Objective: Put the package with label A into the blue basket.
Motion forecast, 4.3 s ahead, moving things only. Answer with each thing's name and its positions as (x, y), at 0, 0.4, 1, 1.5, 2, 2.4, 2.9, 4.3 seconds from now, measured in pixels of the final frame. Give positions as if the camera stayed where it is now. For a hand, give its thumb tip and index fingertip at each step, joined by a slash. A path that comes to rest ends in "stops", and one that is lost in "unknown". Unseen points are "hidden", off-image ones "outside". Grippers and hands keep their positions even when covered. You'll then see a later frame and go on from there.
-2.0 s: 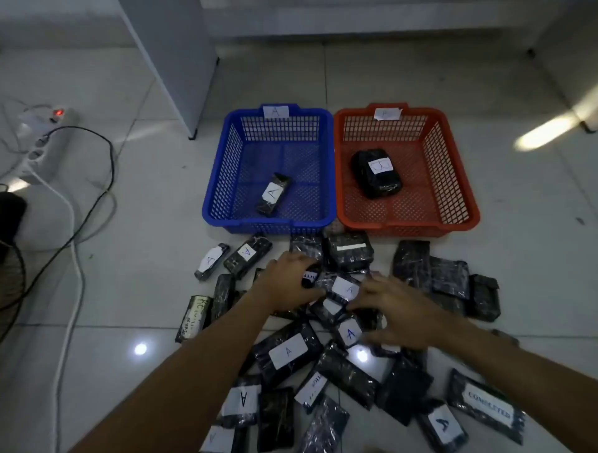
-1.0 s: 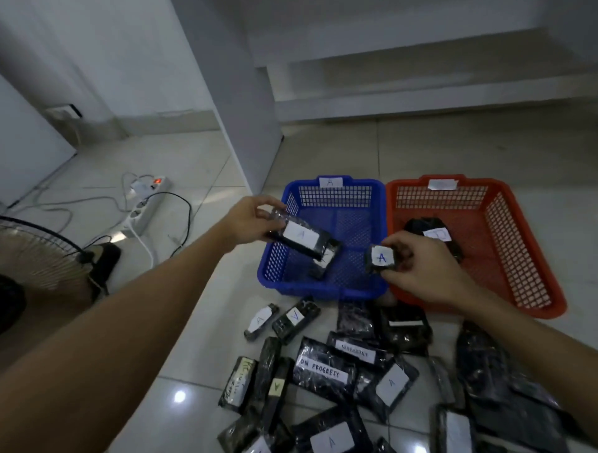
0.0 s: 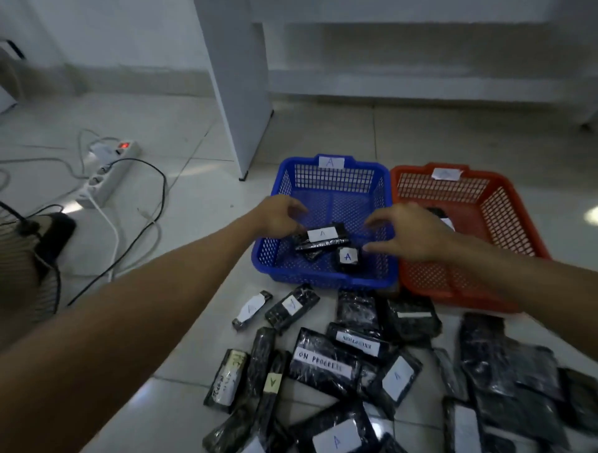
narrow black package with small A label: (292, 307) (292, 307) (298, 307) (347, 304) (341, 281) (307, 248) (284, 243) (284, 254)
thick black package with red A label: (412, 317) (412, 317) (406, 320) (426, 329) (460, 300) (423, 268) (327, 243) (329, 259)
left hand: (303, 228)/(305, 211) (284, 309)/(281, 302) (301, 319)/(279, 317) (345, 331)/(333, 309) (350, 298)/(353, 254) (313, 249)/(309, 235) (284, 240)/(289, 218) (277, 231)/(278, 227)
right hand: (362, 248)/(364, 222) (419, 341)/(412, 323) (422, 340)/(394, 291) (448, 341)/(426, 307) (490, 272)/(434, 282) (420, 270)/(408, 266) (323, 241)/(333, 233) (335, 248)/(345, 239)

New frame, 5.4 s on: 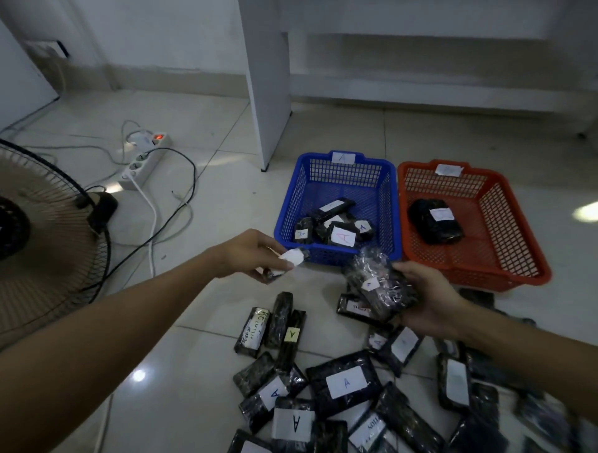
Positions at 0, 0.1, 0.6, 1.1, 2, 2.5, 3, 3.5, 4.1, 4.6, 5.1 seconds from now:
small slim package with white A label: (285, 262) (297, 254) (316, 237) (310, 226) (318, 230) (323, 232) (323, 232) (323, 232) hidden hidden hidden
black package with ON PROGRESS label: (379, 283) (387, 277) (390, 258) (350, 210) (351, 215) stops
black package with EXCEPTION and A labels: (362, 309) (362, 309) (362, 309) (362, 309) (362, 309) (369, 310) (362, 306) (355, 259) (313, 220) (313, 225) (309, 228)
rectangular black package with white A label: (402, 346) (402, 346) (402, 346) (402, 346) (402, 346) (401, 345) (416, 327) (428, 267) (361, 228) (339, 229) (337, 230)
left hand: (290, 268)/(289, 262) (302, 260)/(302, 255) (320, 237)/(321, 231) (308, 223)/(306, 223) (348, 259)/(347, 244) (354, 322)/(365, 297) (361, 310)/(363, 300) (353, 272)/(350, 263) (308, 224)/(320, 204) (309, 219)/(308, 199) (269, 300)/(259, 278)
right hand: (387, 269)/(363, 279) (394, 266)/(367, 271) (399, 255)/(391, 254) (353, 203)/(358, 204) (393, 243)/(393, 237) (431, 356)/(399, 329) (425, 352)/(421, 319) (441, 286)/(432, 269) (367, 219)/(367, 209) (346, 224)/(355, 214) (306, 295)/(300, 287)

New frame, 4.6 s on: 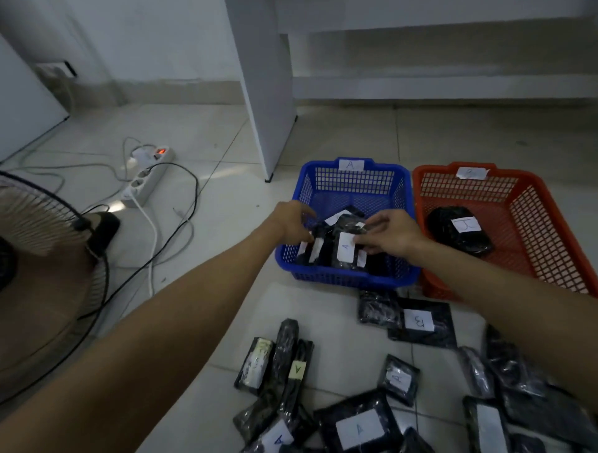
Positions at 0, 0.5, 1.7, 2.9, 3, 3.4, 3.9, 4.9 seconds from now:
black package with handwritten yellow label and red B label: (254, 364) (254, 364) (294, 300) (332, 237) (340, 232) (437, 225) (460, 276) hidden
long black package with large white A label: (283, 350) (283, 350) (364, 309) (420, 276) (419, 270) (521, 263) outside (331, 252)
left hand: (313, 238)/(312, 215) (269, 333)/(260, 306) (293, 306)/(307, 269) (335, 230)/(342, 224) (342, 225)/(348, 219) (441, 222)/(442, 212) (468, 275)/(466, 267) (287, 262)/(290, 245)
right hand: (354, 242)/(365, 230) (310, 329)/(303, 320) (387, 309)/(360, 301) (422, 283)/(415, 272) (421, 278)/(415, 268) (527, 270)/(513, 266) outside (337, 252)/(338, 247)

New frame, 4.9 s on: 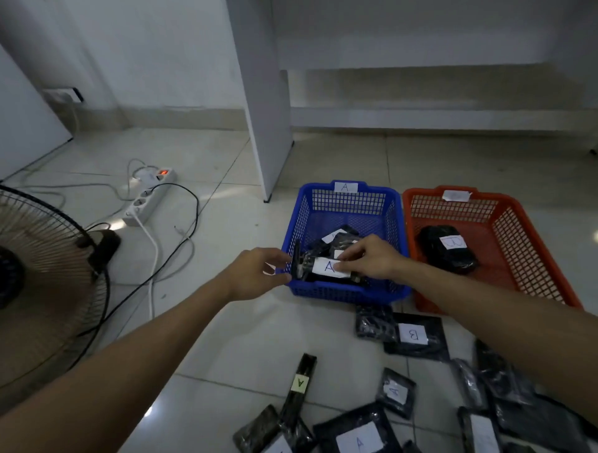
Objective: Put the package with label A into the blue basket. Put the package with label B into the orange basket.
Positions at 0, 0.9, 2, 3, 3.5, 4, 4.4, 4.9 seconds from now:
thin black package with yellow A label: (299, 386) (299, 386) (347, 316) (315, 221) (323, 238) (319, 238) stops
shiny crinkled black package with A label: (376, 323) (376, 323) (403, 325) (367, 224) (339, 226) stops
flat black package with B label: (416, 335) (416, 335) (416, 335) (416, 335) (416, 335) (416, 335) (416, 335) (429, 346)
long shiny black package with B label: (500, 374) (500, 374) (500, 374) (500, 374) (500, 374) (500, 374) (500, 374) (501, 351)
left hand: (288, 276)/(291, 261) (316, 362)/(298, 346) (357, 316)/(358, 306) (313, 222)/(313, 206) (319, 235)/(314, 229) (331, 229)/(328, 219) (425, 314)/(434, 295) (427, 362)/(411, 324)
right hand: (335, 268)/(336, 263) (389, 360)/(387, 336) (418, 309)/(398, 316) (367, 224)/(366, 219) (338, 221)/(348, 221) (371, 229)/(378, 226) (499, 310)/(501, 307) (491, 363)/(522, 370)

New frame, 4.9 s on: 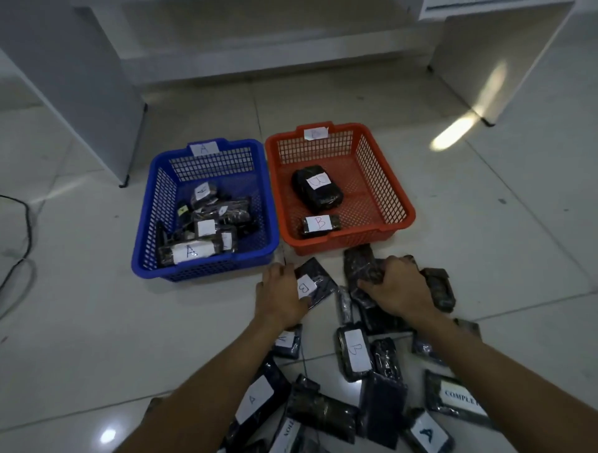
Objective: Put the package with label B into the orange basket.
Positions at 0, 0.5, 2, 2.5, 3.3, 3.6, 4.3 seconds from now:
flat black package with B label: (308, 285) (313, 286) (322, 209) (333, 213) (326, 218) stops
long shiny black package with B label: (361, 268) (377, 277) (363, 202) (363, 208) (366, 213) stops
small slim shiny package with white label: (344, 305) (344, 305) (344, 305) (344, 305) (342, 291) (323, 290) (327, 263)
large flat black package with B label: (383, 318) (383, 318) (383, 318) (383, 318) (384, 306) (384, 295) (384, 264)
left hand: (309, 299)/(293, 270) (305, 286)/(302, 274) (317, 196)/(320, 189) (332, 202)/(324, 189) (353, 302)/(346, 287) (333, 276)/(327, 271) (342, 284)/(329, 251)
right hand: (356, 282)/(380, 277) (373, 291)/(372, 282) (370, 196)/(371, 201) (368, 214)/(372, 208) (386, 333)/(360, 280) (393, 292)/(373, 262) (380, 262)/(368, 249)

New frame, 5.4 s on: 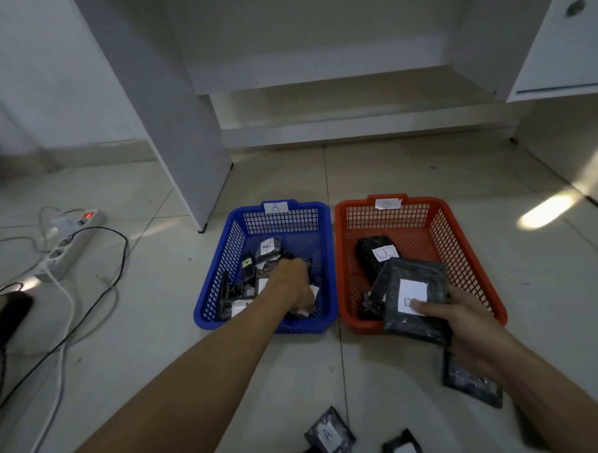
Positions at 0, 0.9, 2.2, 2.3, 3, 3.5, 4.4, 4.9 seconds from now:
small slim shiny package with white label: (309, 297) hidden (317, 308) stops
large flat black package with B label: (416, 300) (395, 293) (401, 293) stops
square shiny black package with B label: (472, 378) (472, 378) (460, 377) (453, 375) (376, 303) (405, 298) (411, 306) (411, 306)
small thick black package with B label: (542, 414) (542, 414) (540, 386) (537, 388) (462, 308) (439, 296) (448, 307) (448, 307)
oblong black package with long B label: (403, 445) (403, 445) (403, 445) (403, 445) (403, 445) (403, 445) outside (402, 444)
left hand: (315, 310)/(302, 293) (362, 300)/(338, 285) (464, 377)/(466, 378) (455, 372)/(455, 375) (376, 303)/(378, 287) (412, 291)/(412, 271) (364, 418)/(356, 389) (340, 449)/(336, 417)
right hand: (408, 307)/(403, 283) (395, 301)/(408, 296) (561, 385)/(527, 379) (546, 374)/(508, 374) (449, 299)/(438, 302) (435, 293)/(444, 291) outside/(423, 441) outside/(414, 452)

